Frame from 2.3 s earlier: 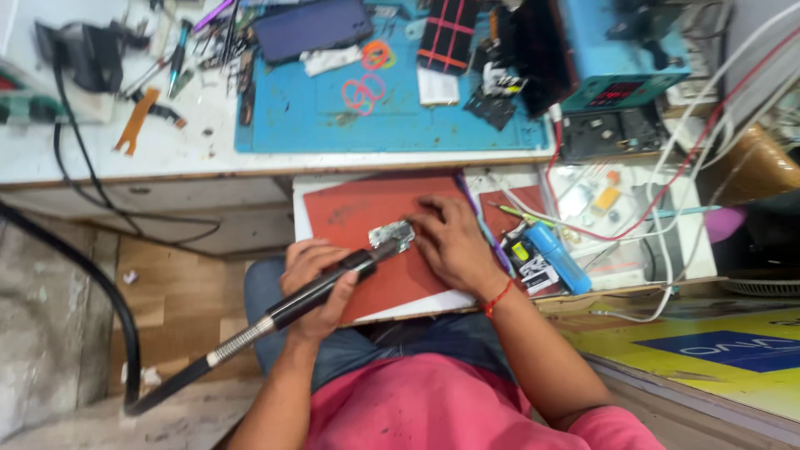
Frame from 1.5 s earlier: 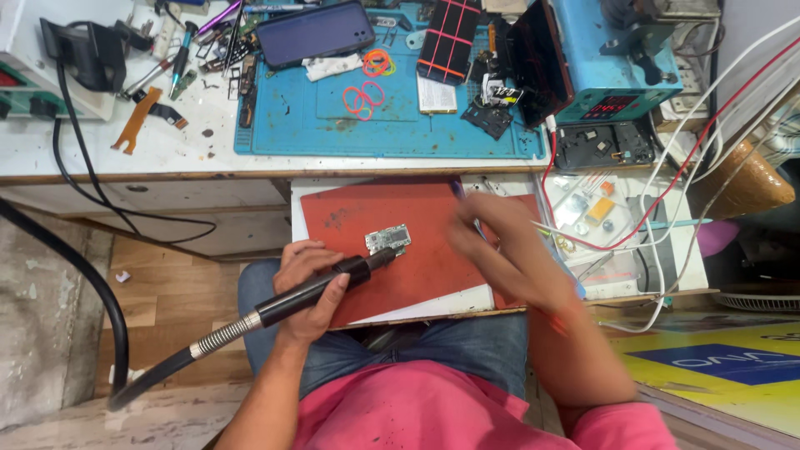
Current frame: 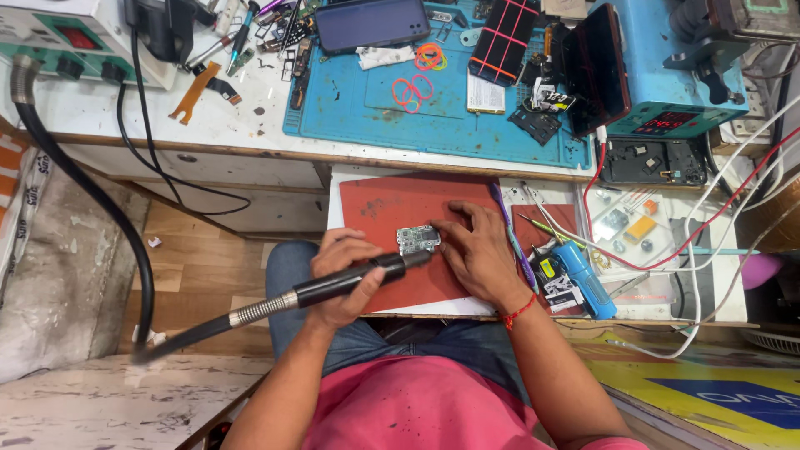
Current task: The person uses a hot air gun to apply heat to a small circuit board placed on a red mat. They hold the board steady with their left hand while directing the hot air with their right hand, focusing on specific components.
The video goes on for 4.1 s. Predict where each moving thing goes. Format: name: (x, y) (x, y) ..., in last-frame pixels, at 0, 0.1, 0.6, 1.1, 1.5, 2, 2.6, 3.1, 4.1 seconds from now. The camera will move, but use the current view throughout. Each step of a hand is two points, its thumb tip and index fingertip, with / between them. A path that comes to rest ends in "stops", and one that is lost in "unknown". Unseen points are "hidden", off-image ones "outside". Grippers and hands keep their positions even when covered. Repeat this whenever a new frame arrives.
black hot air gun handpiece: (350, 280) (336, 267) (345, 272) (351, 280) (338, 266) (340, 266) (350, 279) (346, 270) (346, 279)
left hand: (383, 271)/(378, 254) (367, 252)/(362, 241) (378, 262)/(372, 248) (386, 273)/(379, 253) (364, 249)/(356, 236) (370, 252)/(361, 238) (381, 265)/(371, 246) (375, 256)/(362, 241) (378, 267)/(370, 254)

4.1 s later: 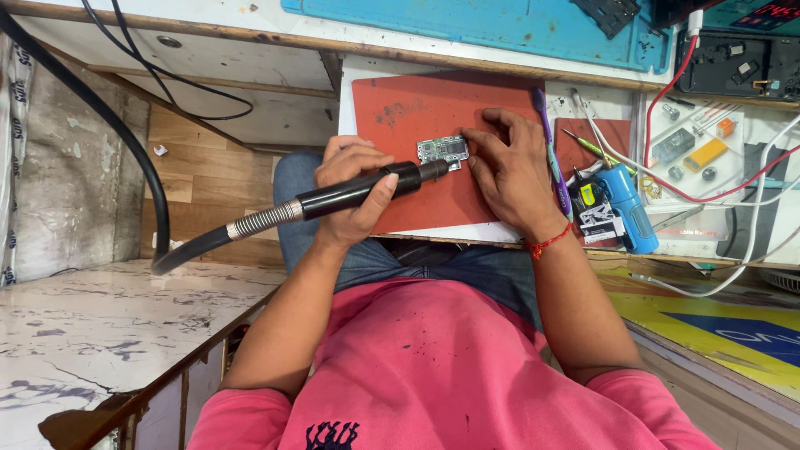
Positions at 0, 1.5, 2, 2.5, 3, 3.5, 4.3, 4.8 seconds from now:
black hot air gun handpiece: (359, 191) (357, 175) (354, 181) (357, 186) (361, 191) (368, 192) (361, 177) (353, 179)
left hand: (395, 179)/(387, 164) (391, 161)/(376, 145) (392, 168)/(382, 150) (396, 177)/(385, 156) (402, 184)/(391, 161) (408, 187)/(396, 162) (395, 168)/(378, 146) (389, 165)/(375, 147)

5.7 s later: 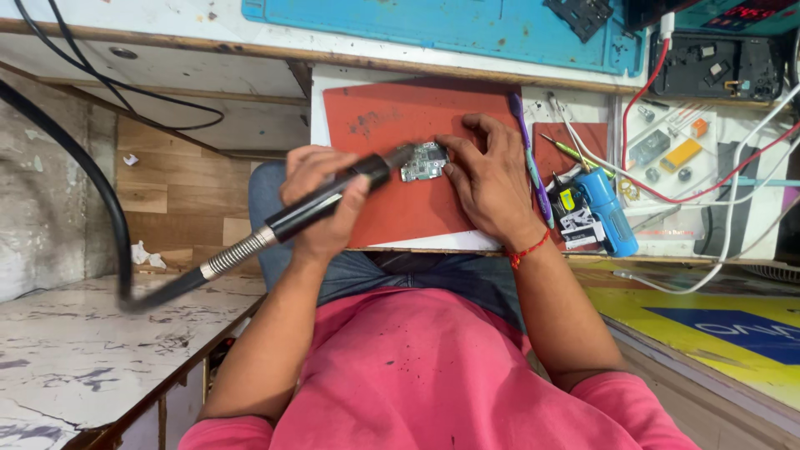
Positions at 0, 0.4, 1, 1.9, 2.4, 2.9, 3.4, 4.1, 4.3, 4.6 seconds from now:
black hot air gun handpiece: (329, 199) (336, 210) (328, 200) (330, 201) (336, 203) (328, 209) (333, 208) (335, 206) (346, 210) (344, 211)
left hand: (366, 183)/(351, 162) (374, 193)/(362, 172) (365, 183)/(354, 165) (368, 187)/(359, 165) (374, 195)/(365, 171) (367, 192)/(358, 174) (367, 192)/(355, 173) (375, 198)/(363, 171) (383, 199)/(368, 173) (386, 206)/(375, 178)

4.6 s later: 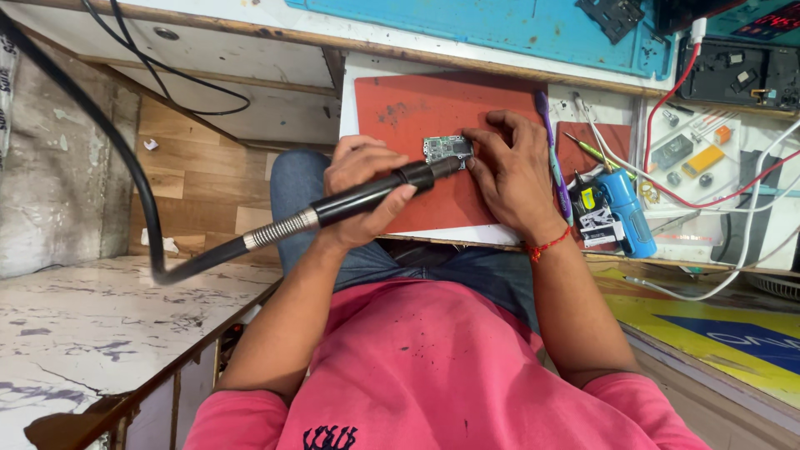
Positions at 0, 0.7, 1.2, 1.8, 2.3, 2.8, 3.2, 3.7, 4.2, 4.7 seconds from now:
black hot air gun handpiece: (372, 193) (360, 183) (367, 187) (364, 179) (363, 180) (361, 180) (366, 186) (361, 178) (358, 188) (362, 190)
left hand: (414, 190)/(404, 162) (401, 174)/(390, 150) (409, 182)/(397, 158) (399, 165)/(384, 144) (399, 166)/(383, 145) (397, 164)/(385, 146) (404, 175)/(391, 153) (395, 162)/(381, 143) (396, 175)/(384, 155) (399, 179)/(387, 156)

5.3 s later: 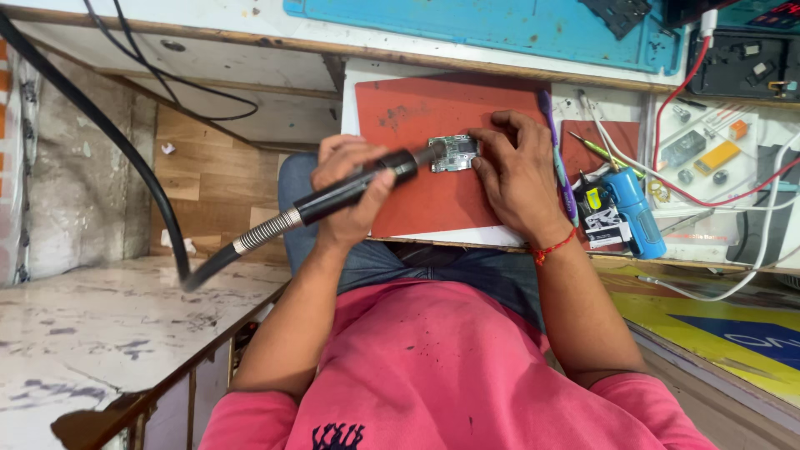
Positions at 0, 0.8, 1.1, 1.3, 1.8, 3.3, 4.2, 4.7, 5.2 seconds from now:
black hot air gun handpiece: (358, 186) (370, 195) (358, 184) (364, 187) (354, 185) (357, 195) (351, 201) (352, 203) (357, 203)
left hand: (393, 175)/(383, 154) (406, 184)/(391, 162) (394, 169)/(379, 151) (399, 172)/(385, 153) (389, 174)/(379, 155) (392, 179)/(378, 161) (384, 185)/(369, 164) (391, 191)/(376, 169) (397, 194)/(383, 168)

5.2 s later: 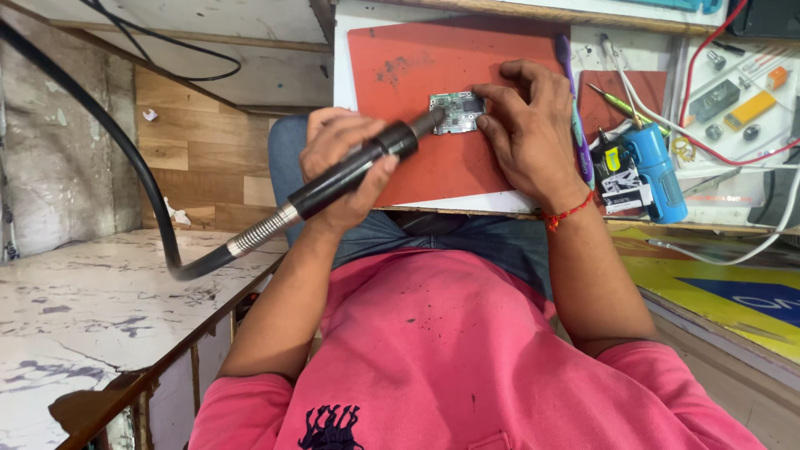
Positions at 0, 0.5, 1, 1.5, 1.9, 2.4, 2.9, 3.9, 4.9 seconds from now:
black hot air gun handpiece: (355, 170) (361, 179) (367, 177) (359, 149) (371, 169) (361, 154) (361, 147) (358, 148) (366, 164)
left hand: (399, 158)/(382, 129) (407, 172)/(389, 141) (412, 173)/(398, 141) (399, 133)/(380, 108) (415, 160)/(402, 130) (400, 140)/(386, 118) (405, 137)/(391, 115) (405, 144)/(393, 122) (415, 154)/(401, 128)

